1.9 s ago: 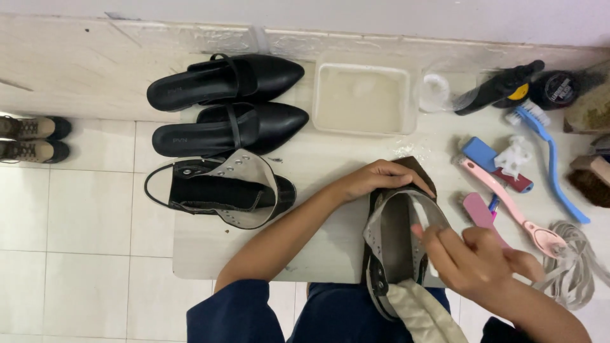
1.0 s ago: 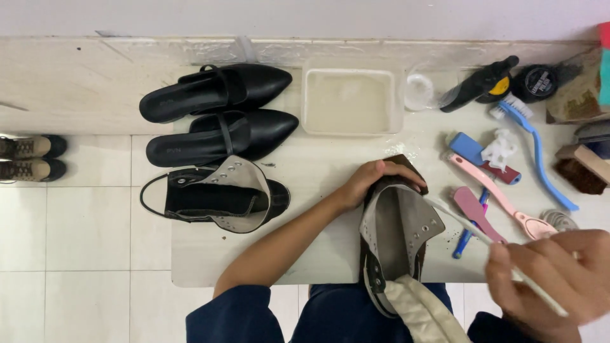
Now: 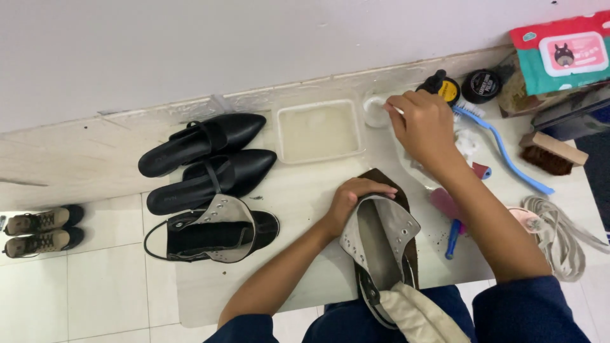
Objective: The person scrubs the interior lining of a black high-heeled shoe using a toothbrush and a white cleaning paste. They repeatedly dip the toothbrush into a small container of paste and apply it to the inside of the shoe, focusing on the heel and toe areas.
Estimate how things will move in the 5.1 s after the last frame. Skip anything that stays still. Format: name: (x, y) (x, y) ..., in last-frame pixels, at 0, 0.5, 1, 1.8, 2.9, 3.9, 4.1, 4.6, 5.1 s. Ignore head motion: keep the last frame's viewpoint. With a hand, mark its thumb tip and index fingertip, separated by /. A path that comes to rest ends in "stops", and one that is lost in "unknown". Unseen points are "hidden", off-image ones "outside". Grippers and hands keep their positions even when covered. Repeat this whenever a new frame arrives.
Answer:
white toothbrush: (408, 115) (428, 127) (426, 160) (420, 173) (406, 172) (395, 184) (383, 195) stops
left hand: (348, 193)/(396, 189) (345, 196)/(400, 184) (373, 214)/(385, 188) (375, 204)/(377, 194) (370, 203)/(373, 192) stops
right hand: (390, 108)/(392, 106) (429, 128)/(435, 125) (430, 164)/(438, 159) (406, 180)/(422, 168) (400, 172)/(415, 170) (391, 183)/(402, 178) (378, 195)/(389, 191) (370, 198)/(382, 194) (372, 196)/(386, 193)

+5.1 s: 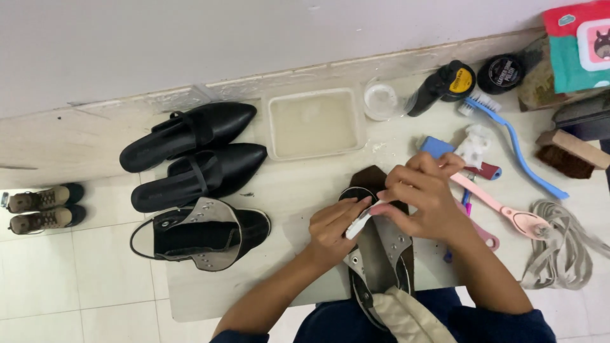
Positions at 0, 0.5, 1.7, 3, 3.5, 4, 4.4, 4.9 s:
white toothbrush: (376, 208) (375, 207) (429, 181) (429, 181) (429, 181) (429, 181) (429, 181) (408, 174)
black high-heeled shoe with grey lining and cream tongue: (377, 255) (375, 255) (383, 263) (384, 261) (383, 261) (384, 262) (383, 265) (376, 268)
right hand: (365, 208)/(381, 204) (363, 210)/(379, 201) (396, 290)/(373, 289) unknown

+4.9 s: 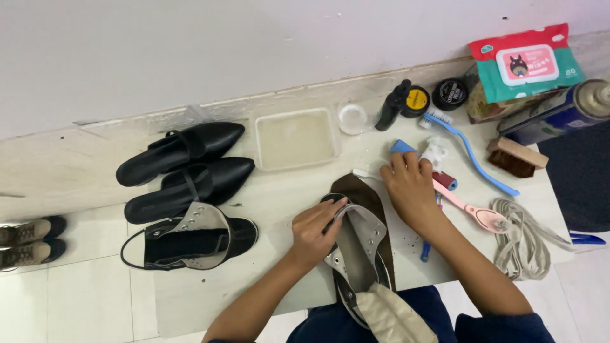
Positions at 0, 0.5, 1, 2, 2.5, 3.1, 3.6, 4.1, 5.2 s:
white toothbrush: (383, 180) (380, 183) (370, 114) (365, 170) (367, 183) (356, 198) (349, 204) (350, 204) (372, 182)
black high-heeled shoe with grey lining and cream tongue: (356, 257) (356, 259) (354, 258) (353, 254) (354, 249) (353, 248) (353, 247) (354, 248) (359, 245)
right hand: (392, 175)/(392, 176) (382, 186)/(387, 180) (374, 118)/(375, 122) (360, 167)/(368, 166) (354, 193)/(374, 185) (351, 198)/(370, 189) (347, 200)/(366, 193) (348, 201)/(364, 192) (357, 195)/(376, 187)

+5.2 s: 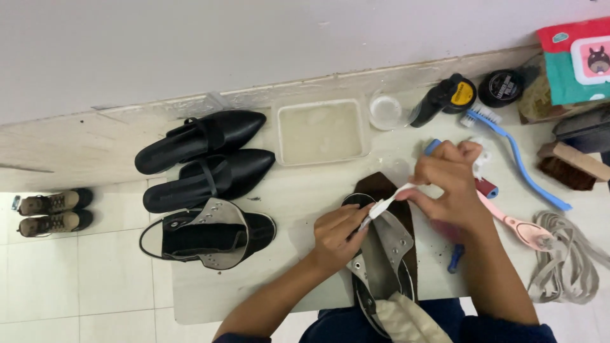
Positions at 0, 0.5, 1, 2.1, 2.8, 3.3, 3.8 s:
white toothbrush: (402, 191) (443, 122) (418, 116) (394, 217) (402, 192) stops
black high-heeled shoe with grey lining and cream tongue: (382, 257) (386, 268) (390, 278) (378, 270) (378, 266) stops
left hand: (370, 219)/(373, 205) (376, 231)/(378, 209) (345, 227)/(388, 210) (361, 206)/(379, 204) (356, 201)/(374, 200) stops
right hand: (385, 206)/(407, 197) (456, 121)/(461, 141) (439, 115)/(438, 127) (388, 211)/(389, 211) (403, 185)/(410, 182) (405, 180)/(411, 180) (408, 181)/(414, 178)

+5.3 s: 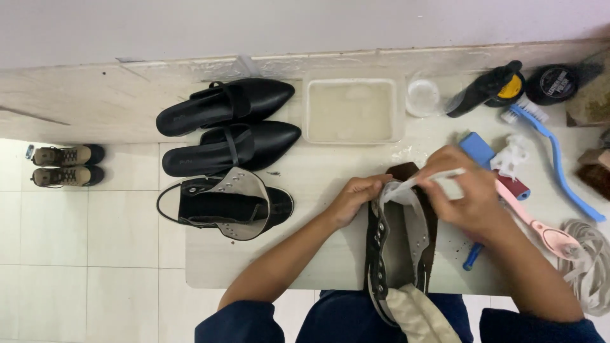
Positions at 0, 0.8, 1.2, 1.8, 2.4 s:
white toothbrush: (422, 181) (522, 150) (420, 208) (423, 220) (482, 190)
left hand: (379, 184)/(393, 181) (360, 179)/(414, 184) (357, 184)/(412, 168) (355, 182)/(415, 173) (396, 158)/(432, 183)
right hand: (427, 174)/(429, 175) (496, 138)/(489, 147) (414, 204)/(410, 215) (422, 206)/(416, 217) (484, 172)/(484, 182)

